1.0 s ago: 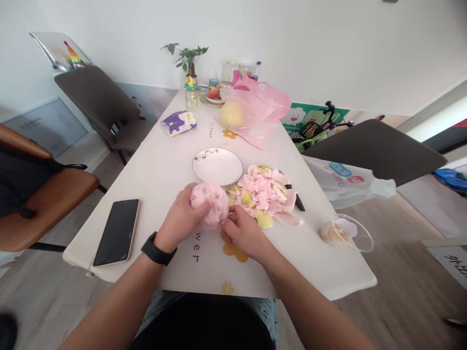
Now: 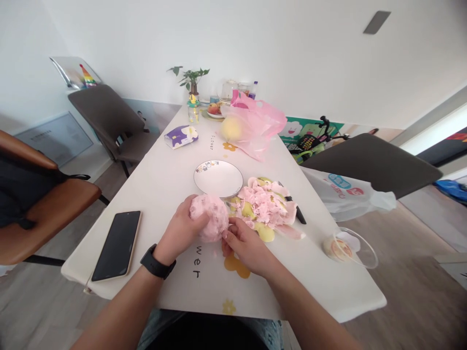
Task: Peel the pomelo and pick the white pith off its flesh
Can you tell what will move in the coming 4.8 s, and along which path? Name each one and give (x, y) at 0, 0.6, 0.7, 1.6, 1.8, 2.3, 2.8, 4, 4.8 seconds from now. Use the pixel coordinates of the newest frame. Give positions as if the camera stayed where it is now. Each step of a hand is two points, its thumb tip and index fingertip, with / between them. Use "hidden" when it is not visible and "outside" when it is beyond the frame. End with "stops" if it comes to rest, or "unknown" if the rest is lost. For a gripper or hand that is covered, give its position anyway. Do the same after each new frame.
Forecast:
left hand: (207, 212)/(203, 199) (211, 216)/(204, 197) (211, 216)/(206, 198) (206, 211)/(206, 197) (206, 210)/(206, 197) (203, 207)/(204, 197) (203, 209)/(203, 198) (204, 211)/(205, 196) (213, 228)/(196, 192)
right hand: (224, 230)/(221, 227) (224, 233)/(226, 230) (225, 234)/(227, 232) (226, 232)/(229, 231) (224, 230)/(226, 231) (224, 227)/(226, 229) (222, 229)/(223, 223) (226, 229)/(229, 222) (223, 219)/(223, 225)

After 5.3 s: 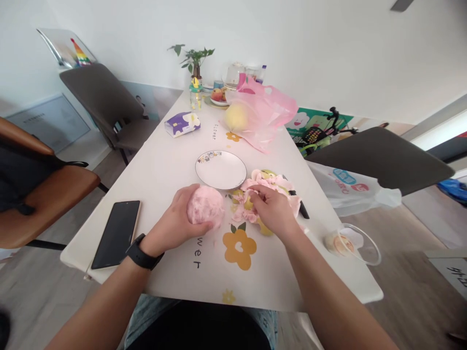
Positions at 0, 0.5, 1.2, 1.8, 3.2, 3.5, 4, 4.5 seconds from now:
peeled pink pomelo: (207, 208) (217, 215) (216, 214) (218, 213) stops
left hand: (209, 222)/(199, 185) (218, 228)/(220, 189) (217, 228)/(226, 194) (222, 226)/(228, 195) (222, 229)/(223, 195) (224, 229)/(224, 193) (224, 229)/(227, 193) (218, 229)/(223, 192)
right hand: (253, 192)/(248, 192) (228, 219)/(230, 209) (232, 213)/(233, 209) (234, 211)/(234, 211) (240, 213)/(240, 214) (237, 211)/(243, 217) (241, 215)/(247, 216) (237, 212)/(242, 216)

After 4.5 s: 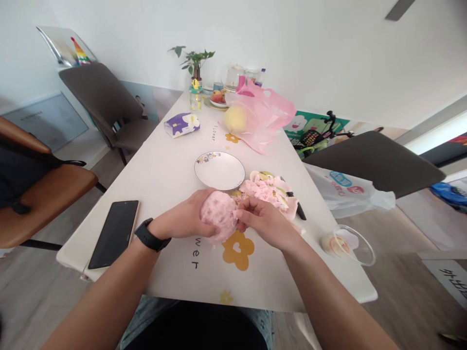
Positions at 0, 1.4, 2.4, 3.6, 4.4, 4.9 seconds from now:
right hand: (235, 212)/(240, 216) (236, 229)/(229, 225) (232, 226)/(232, 225) (252, 214)/(255, 220) (236, 221)/(243, 221) (240, 225)/(243, 223)

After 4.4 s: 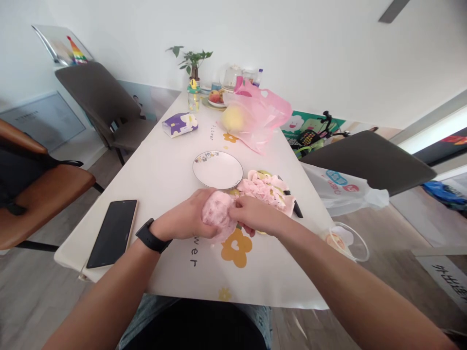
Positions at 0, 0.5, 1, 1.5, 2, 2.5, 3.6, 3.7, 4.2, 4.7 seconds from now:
peeled pink pomelo: (219, 215) (216, 215) (216, 215) (216, 215) (215, 216) (215, 217) (207, 225) stops
left hand: (217, 229)/(221, 193) (212, 229)/(217, 189) (211, 230)/(218, 190) (211, 231)/(216, 190) (209, 232)/(216, 190) (219, 228)/(210, 191) (204, 244)/(207, 198) stops
right hand: (234, 219)/(241, 219) (238, 223)/(241, 221) (237, 224)/(243, 230) (239, 219)/(244, 225) (235, 215)/(241, 224) (232, 215)/(237, 222) (255, 205)/(253, 193) (245, 212)/(242, 203) (233, 226)/(231, 226) (231, 227)/(235, 232)

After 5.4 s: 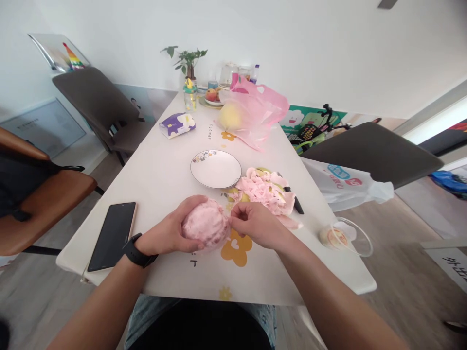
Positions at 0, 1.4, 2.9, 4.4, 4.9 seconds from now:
peeled pink pomelo: (206, 225) (223, 227) stops
left hand: (204, 246)/(207, 199) (229, 247)/(228, 205) (231, 249)/(233, 209) (227, 245)/(227, 205) (229, 246)/(229, 206)
right hand: (231, 221)/(235, 225) (229, 230)/(237, 224) (247, 229)/(245, 231) (236, 229)/(235, 219) (245, 225)/(243, 222)

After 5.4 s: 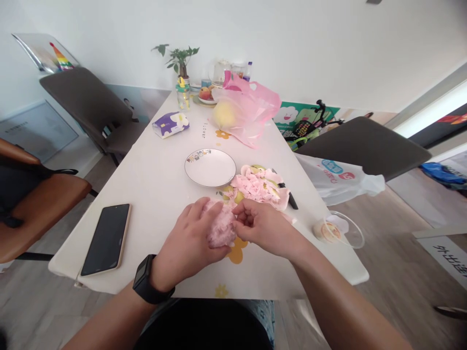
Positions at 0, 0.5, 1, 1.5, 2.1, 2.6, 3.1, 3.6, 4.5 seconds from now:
left hand: (224, 245)/(223, 205) (222, 245)/(221, 205) (222, 245)/(222, 206) (226, 247)/(228, 209) (228, 248)/(233, 211) (229, 248)/(234, 211) (227, 248)/(232, 212) stops
right hand: (234, 223)/(235, 221) (236, 220)/(233, 219) (247, 213)/(252, 217) (236, 230)/(240, 224) (236, 229)/(244, 228) (242, 228)/(244, 225) (238, 226)/(242, 226) (243, 223)/(240, 224) (238, 224)/(246, 231)

